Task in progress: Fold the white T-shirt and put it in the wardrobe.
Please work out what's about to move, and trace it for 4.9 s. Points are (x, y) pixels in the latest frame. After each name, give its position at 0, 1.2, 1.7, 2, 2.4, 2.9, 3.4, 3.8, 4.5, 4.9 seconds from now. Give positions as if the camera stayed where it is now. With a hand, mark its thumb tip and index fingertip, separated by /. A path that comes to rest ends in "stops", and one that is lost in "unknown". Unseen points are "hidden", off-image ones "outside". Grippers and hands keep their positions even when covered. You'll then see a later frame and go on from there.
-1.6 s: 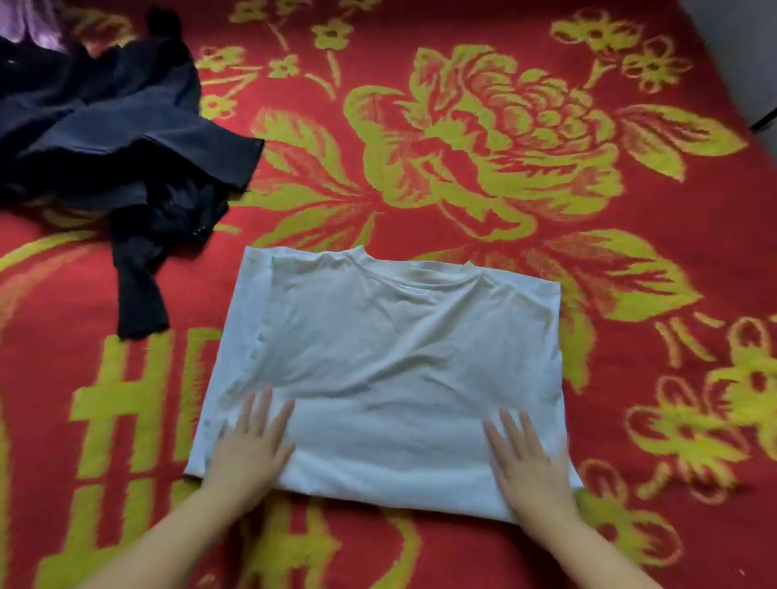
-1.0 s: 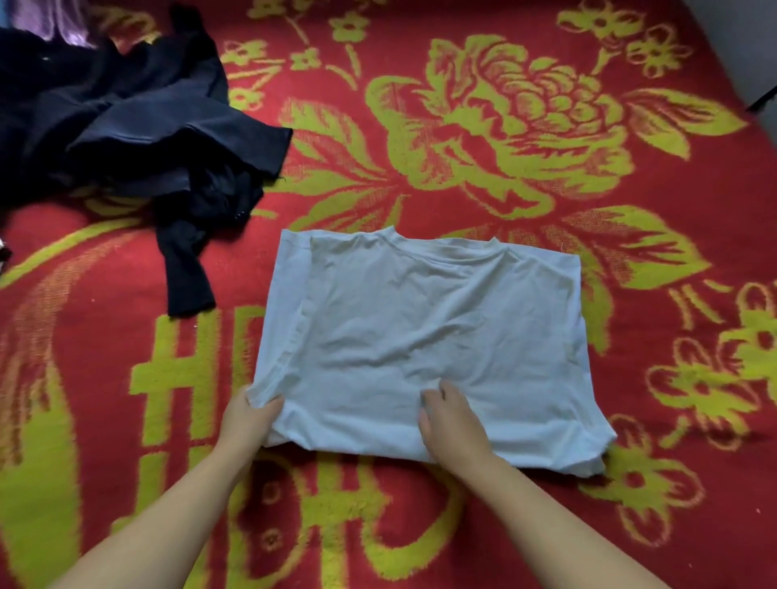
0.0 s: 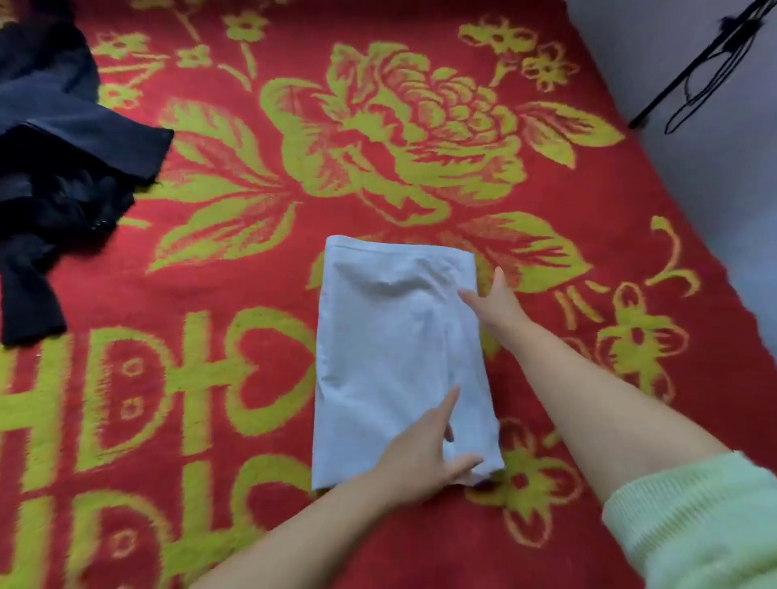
white T-shirt: (401, 362) (398, 445) (393, 398) (391, 394) (388, 392) outside hidden hidden hidden hidden
left hand: (478, 455)/(455, 384) (298, 389)/(310, 398) (355, 409)/(349, 369) (341, 469)/(345, 398) (336, 432)/(358, 393) (75, 548)/(147, 432) unknown
right hand: (456, 291)/(488, 270) (482, 409)/(457, 385) (419, 398)/(419, 374) (422, 457)/(417, 397) (426, 429)/(397, 386) (326, 508)/(273, 463) unknown

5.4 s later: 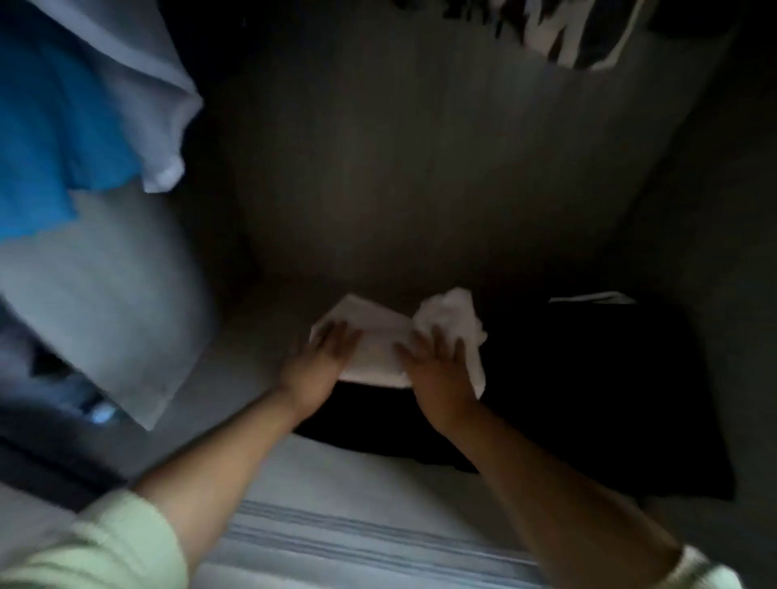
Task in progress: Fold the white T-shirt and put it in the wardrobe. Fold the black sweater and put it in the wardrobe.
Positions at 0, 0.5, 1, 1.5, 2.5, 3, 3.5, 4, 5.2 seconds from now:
white T-shirt: (391, 342) (397, 368) (404, 318) (404, 318) hidden hidden hidden hidden hidden
left hand: (323, 371)/(342, 355) (333, 414)/(361, 367) (395, 490)/(422, 458) unknown
right hand: (410, 368)/(397, 355) (419, 432)/(404, 383) (506, 499)/(481, 463) unknown

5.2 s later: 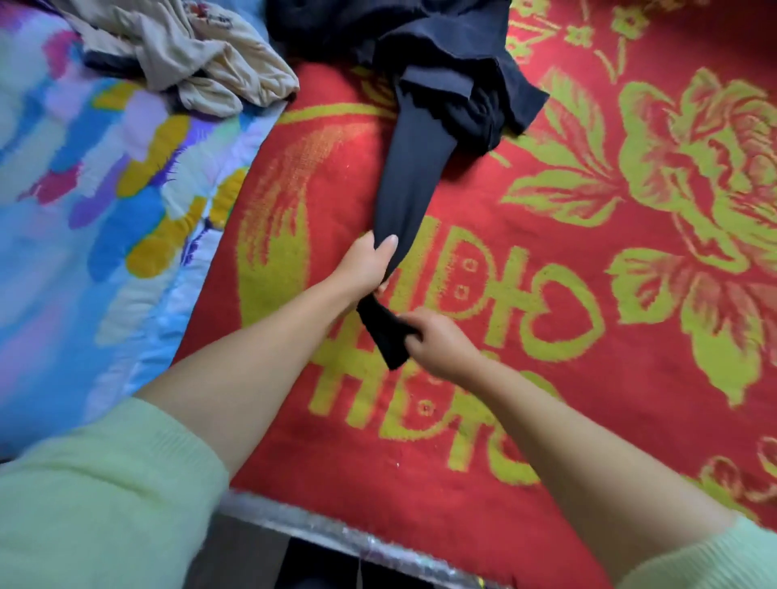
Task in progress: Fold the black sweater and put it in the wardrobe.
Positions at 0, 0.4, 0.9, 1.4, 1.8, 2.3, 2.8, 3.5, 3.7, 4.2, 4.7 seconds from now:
black sweater: (437, 128) (458, 174) (480, 288) (506, 377) (664, 472) (745, 526) (694, 418) outside outside outside (498, 325)
left hand: (391, 237)/(394, 250) (473, 397)/(482, 383) (454, 360)/(446, 365) (625, 553)/(607, 579) (739, 416)/outside unknown
right hand: (414, 333)/(386, 324) (455, 279)/(454, 296) (487, 559)/(457, 566) (644, 277)/(605, 285) unknown

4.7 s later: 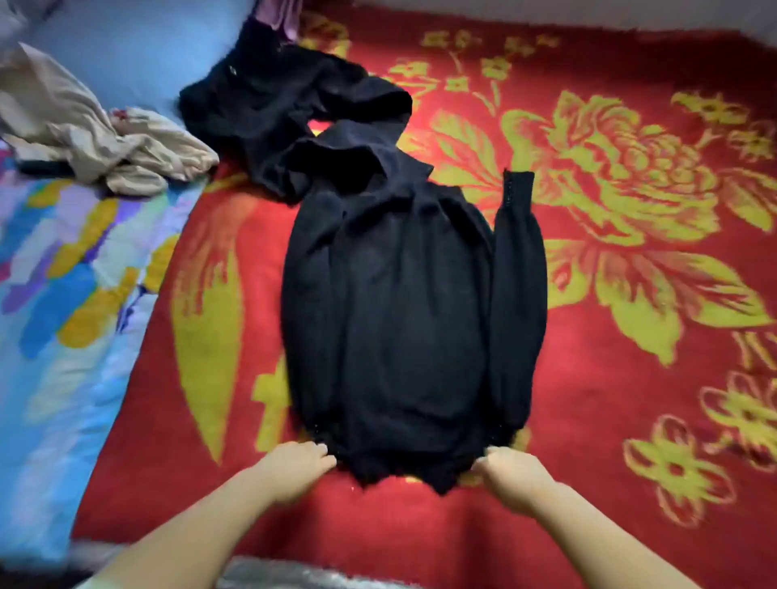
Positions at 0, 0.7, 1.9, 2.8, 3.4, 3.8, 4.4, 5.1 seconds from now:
black sweater: (410, 328) (413, 319) (423, 338) (426, 333) (429, 324) (414, 336) (412, 334) (422, 364)
left hand: (313, 463)/(325, 458) (306, 279)/(290, 264) (399, 330)/(402, 291) (547, 383)/(554, 353) (537, 378)/(567, 339) (423, 385)/(432, 374) (332, 424)/(369, 399) (313, 363)/(323, 361)
right hand: (488, 469)/(474, 468) (302, 341)/(322, 325) (516, 333)/(531, 321) (506, 286)/(541, 254) (610, 257)/(605, 254) (432, 305)/(429, 288) (518, 487)/(465, 441) (513, 369)/(499, 374)

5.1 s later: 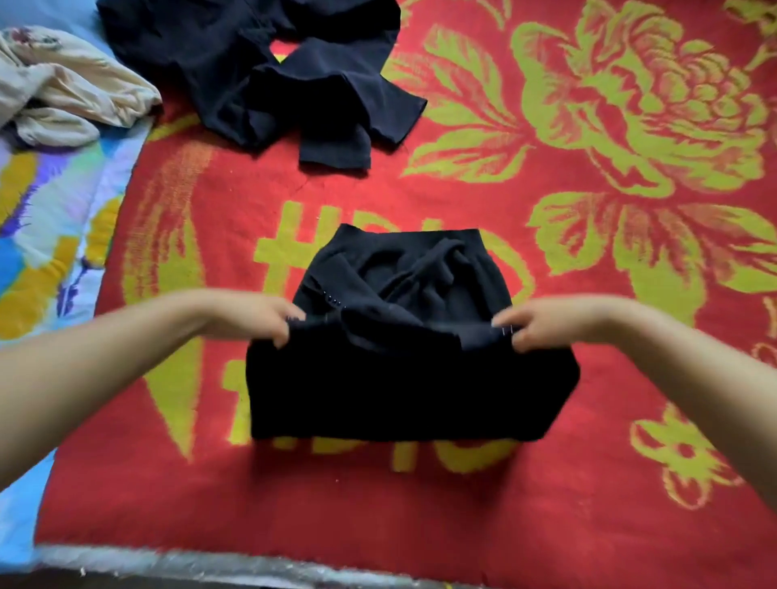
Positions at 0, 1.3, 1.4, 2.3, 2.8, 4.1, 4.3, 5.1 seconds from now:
black sweater: (410, 346) (401, 307) (403, 305) (486, 311) (444, 362) (222, 375) outside hidden
left hand: (278, 350)/(291, 346) (324, 293)/(313, 285) (332, 288)/(326, 273) (434, 253)/(409, 246) (387, 346)/(364, 346) (171, 446)/(213, 361) outside unknown
right hand: (518, 348)/(502, 354) (373, 333)/(378, 297) (377, 338)/(380, 305) (452, 336)/(476, 307) (473, 365)/(462, 321) (387, 428)/(309, 332) (139, 560)/outside unknown

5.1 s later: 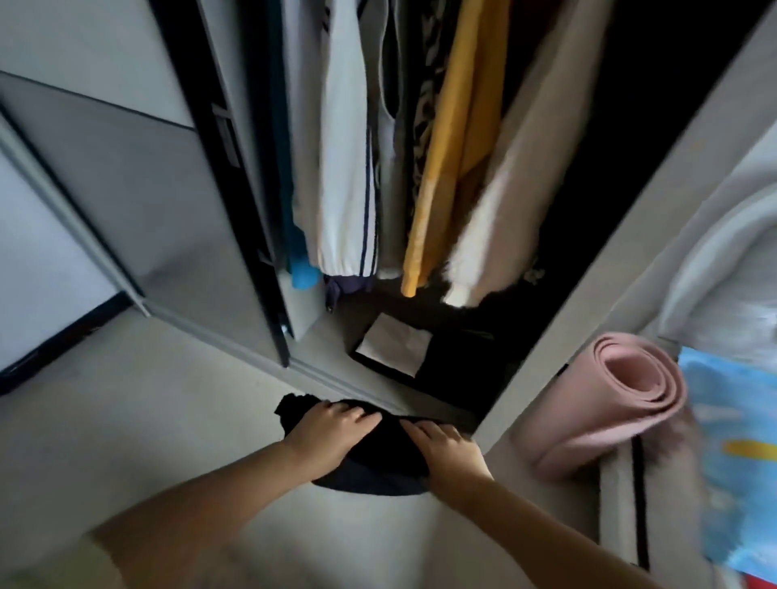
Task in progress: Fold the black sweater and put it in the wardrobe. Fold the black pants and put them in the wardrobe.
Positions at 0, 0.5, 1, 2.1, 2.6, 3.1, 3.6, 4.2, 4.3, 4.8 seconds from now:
black sweater: (379, 452) (371, 355) (393, 318) (385, 322) (385, 322) hidden hidden hidden hidden hidden
left hand: (321, 457)/(367, 419) (340, 365)/(367, 348) (371, 327)/(387, 318) (361, 334)/(377, 325) (454, 354)/(477, 345) outside outside outside outside outside
right hand: (417, 468)/(402, 410) (393, 376)/(385, 342) (403, 356)/(405, 330) (404, 355)/(407, 337) (499, 398)/(506, 386) outside outside outside outside outside

